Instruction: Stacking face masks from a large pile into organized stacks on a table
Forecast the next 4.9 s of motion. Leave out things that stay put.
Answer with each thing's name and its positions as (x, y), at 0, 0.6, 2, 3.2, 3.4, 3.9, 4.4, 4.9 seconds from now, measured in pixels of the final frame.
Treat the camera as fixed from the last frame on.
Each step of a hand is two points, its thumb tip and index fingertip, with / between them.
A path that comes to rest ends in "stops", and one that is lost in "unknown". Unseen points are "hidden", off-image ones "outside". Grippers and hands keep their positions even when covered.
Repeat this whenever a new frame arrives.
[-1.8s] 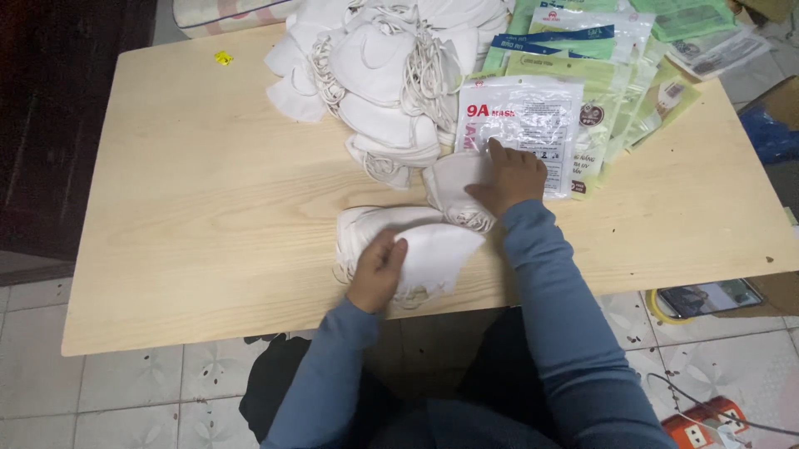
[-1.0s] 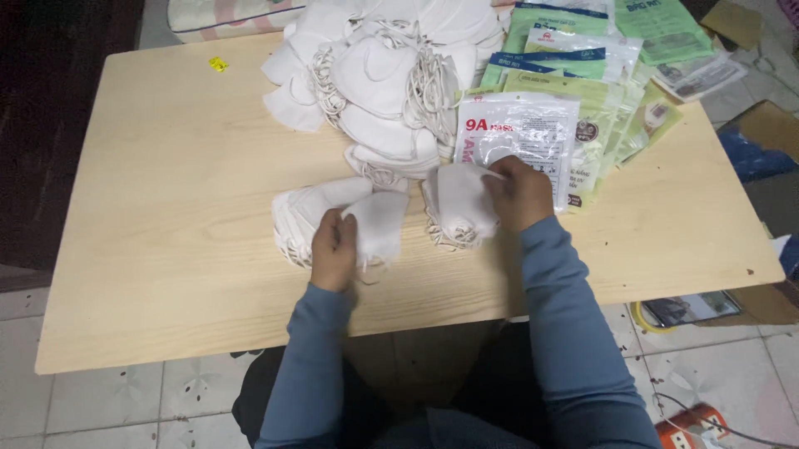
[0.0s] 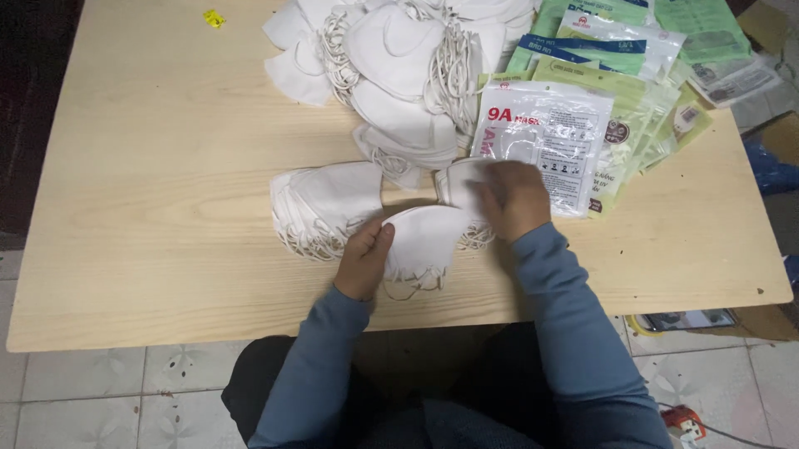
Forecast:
white face mask: hidden hidden hidden (472, 185) (472, 185) (472, 185) (489, 188) (446, 243)
right hand: (477, 187)/(483, 165) (493, 180)/(499, 174) (494, 192)/(502, 171) (454, 201)/(454, 189) (485, 195)/(493, 163) (489, 195)/(495, 176) (530, 158)/(533, 158) (455, 205)/(455, 198)

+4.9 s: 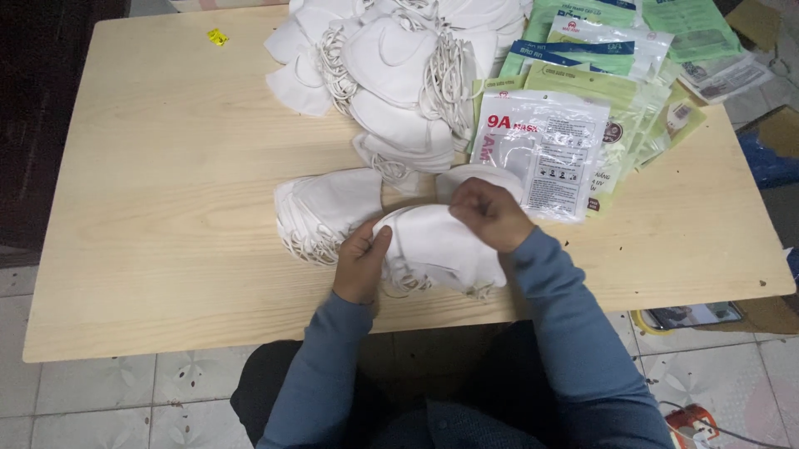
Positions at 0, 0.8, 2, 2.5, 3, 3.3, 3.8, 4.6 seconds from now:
stack of white face masks: (412, 254) (397, 238) (421, 247) (423, 246) (420, 251) (425, 254) (429, 253) (421, 259)
white face mask: (443, 243) (400, 223) hidden hidden hidden hidden hidden hidden
white face mask: hidden (502, 254) (422, 242) (425, 240) hidden hidden hidden hidden
white face mask: hidden hidden (466, 193) (466, 193) (471, 217) (425, 244) (429, 248) hidden
white face mask: hidden hidden hidden hidden hidden (492, 189) (492, 189) (473, 239)
left hand: (384, 223)/(392, 212) (366, 220)/(368, 206) (390, 236)/(402, 227) (392, 238)/(405, 227) (395, 229)/(400, 225) (398, 232)/(402, 226) (401, 231)/(404, 232) (388, 225)/(400, 224)
right hand: (451, 207)/(451, 199) (476, 224)/(477, 211) (484, 201)/(494, 168) (492, 194)/(498, 178) (502, 181)/(494, 181) (442, 215)/(442, 205) (488, 199)/(491, 180) (481, 233)/(469, 210)

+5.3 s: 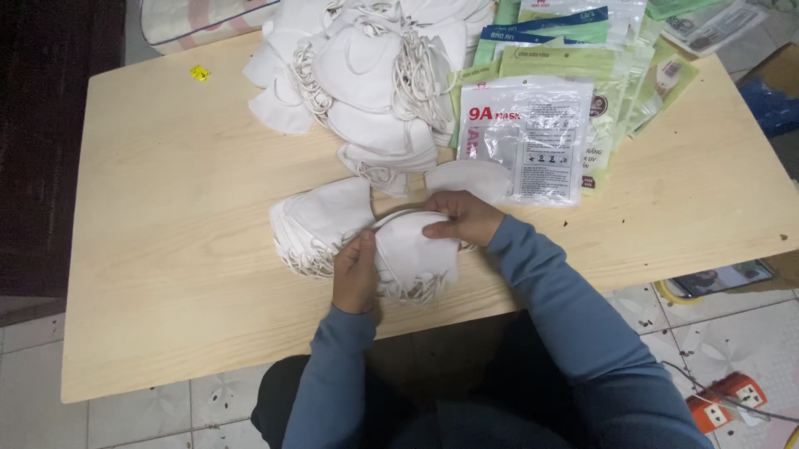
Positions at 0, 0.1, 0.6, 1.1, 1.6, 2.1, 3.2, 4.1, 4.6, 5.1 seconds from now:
stack of white face masks: (415, 254) (416, 253) (418, 250) (418, 252) (418, 251) (416, 252) (414, 239) (410, 261) (405, 259) (411, 272)
bunch of white face masks: hidden hidden hidden hidden hidden hidden (465, 185) (432, 227) (466, 212) (425, 236)
white face mask: (468, 180) (468, 180) (468, 180) (468, 180) (468, 180) (476, 181) (403, 234) hidden hidden hidden
left hand: (367, 228)/(387, 236) (372, 226)/(388, 237) (387, 238)/(389, 232) (382, 236)/(386, 230) (383, 237)/(386, 231) (383, 237)/(389, 234) (384, 226)/(382, 204) (388, 227)/(392, 223) (385, 229)/(389, 218) (374, 231)/(393, 227)
right hand: (423, 234)/(422, 218) (424, 231)/(424, 217) (474, 189)/(482, 161) (475, 188)/(483, 173) (483, 190)/(489, 168) (512, 162)/(519, 156) (486, 189)/(496, 155) (437, 224)/(445, 208) (477, 185)/(478, 175) (433, 206)/(435, 202)

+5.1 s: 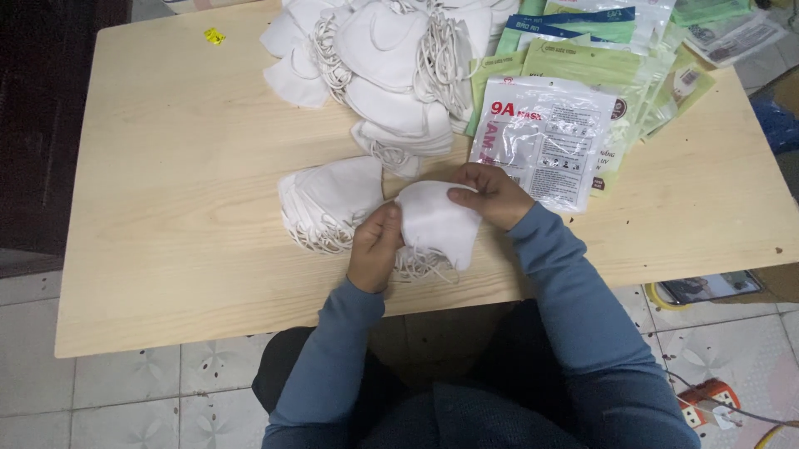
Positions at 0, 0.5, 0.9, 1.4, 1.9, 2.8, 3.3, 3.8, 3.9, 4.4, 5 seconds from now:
stack of white face masks: (424, 253) (418, 227) (435, 225) (515, 163) (541, 162) stops
bunch of white face masks: (437, 221) (348, 192) (358, 199) (426, 226) (429, 230) (436, 230) (435, 229) (426, 235) (427, 241) (433, 229) (435, 228)
white face mask: hidden hidden hidden (511, 158) (495, 166) (438, 226) (437, 225) hidden hidden hidden hidden
white face mask: hidden hidden hidden hidden hidden (507, 161) (507, 161) (475, 190) (450, 207) (434, 223) (436, 223)
left hand: (391, 209)/(410, 207) (301, 193)/(305, 177) (312, 197)/(316, 177) (392, 210)/(400, 200) (397, 212)/(409, 203) stops
right hand: (449, 191)/(451, 187) (413, 236)/(425, 185) (438, 228)/(436, 187) (528, 164)/(545, 123) (524, 151)/(522, 142) (523, 159)/(545, 120) (537, 156)/(545, 130) (501, 165)/(500, 157) (473, 182)/(472, 173) (490, 154)/(492, 148) (537, 154)/(549, 129)

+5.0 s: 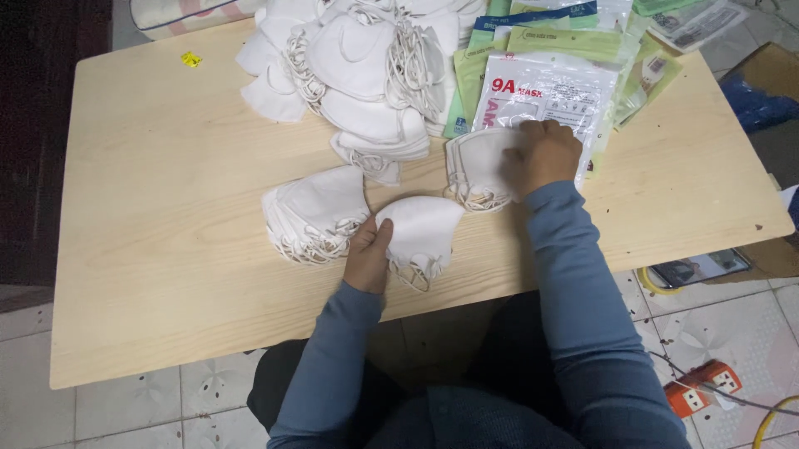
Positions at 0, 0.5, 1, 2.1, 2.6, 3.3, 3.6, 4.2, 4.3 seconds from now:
right hand: (515, 152)/(524, 127) (524, 148)/(521, 132) (509, 161)/(516, 149) (473, 162)/(479, 141) (503, 169)/(518, 127) (518, 140)/(517, 135) (511, 166)/(516, 142) (513, 154)/(513, 151) (498, 165)/(496, 160)

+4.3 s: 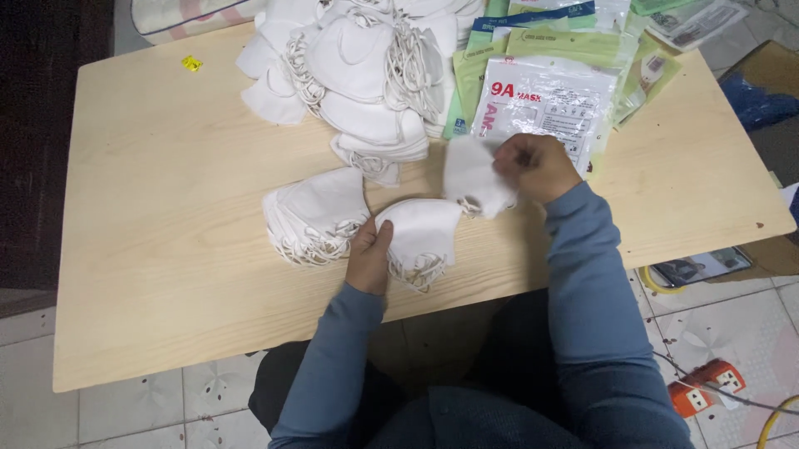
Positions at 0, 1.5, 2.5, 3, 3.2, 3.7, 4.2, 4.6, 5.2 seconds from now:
bunch of white face masks: (419, 236) (419, 244) (437, 245) (434, 250) (442, 251) (441, 245) (452, 244) (429, 244) (426, 231)
white face mask: (478, 175) (419, 238) hidden hidden hidden hidden hidden hidden hidden
white face mask: hidden (493, 166) (481, 165) (440, 239) (447, 244) (448, 239) hidden hidden hidden
white face mask: hidden hidden hidden (500, 171) (500, 171) (500, 171) (499, 165) (451, 209) (428, 224)
left hand: (385, 218)/(393, 211) (393, 221)/(395, 207) (416, 237)/(416, 219) (401, 227)/(406, 220) (407, 231)/(411, 224) (411, 226)/(415, 226) (421, 233)/(416, 217) (388, 215)/(396, 211) (377, 218)/(390, 217)
right hand: (496, 165)/(495, 161) (425, 212)/(426, 210) (508, 143)/(506, 138) (448, 216)/(446, 209) (468, 200)/(468, 194) (506, 187)/(520, 150) (530, 148)/(519, 140) (486, 192)/(480, 187) (461, 201)/(453, 197)

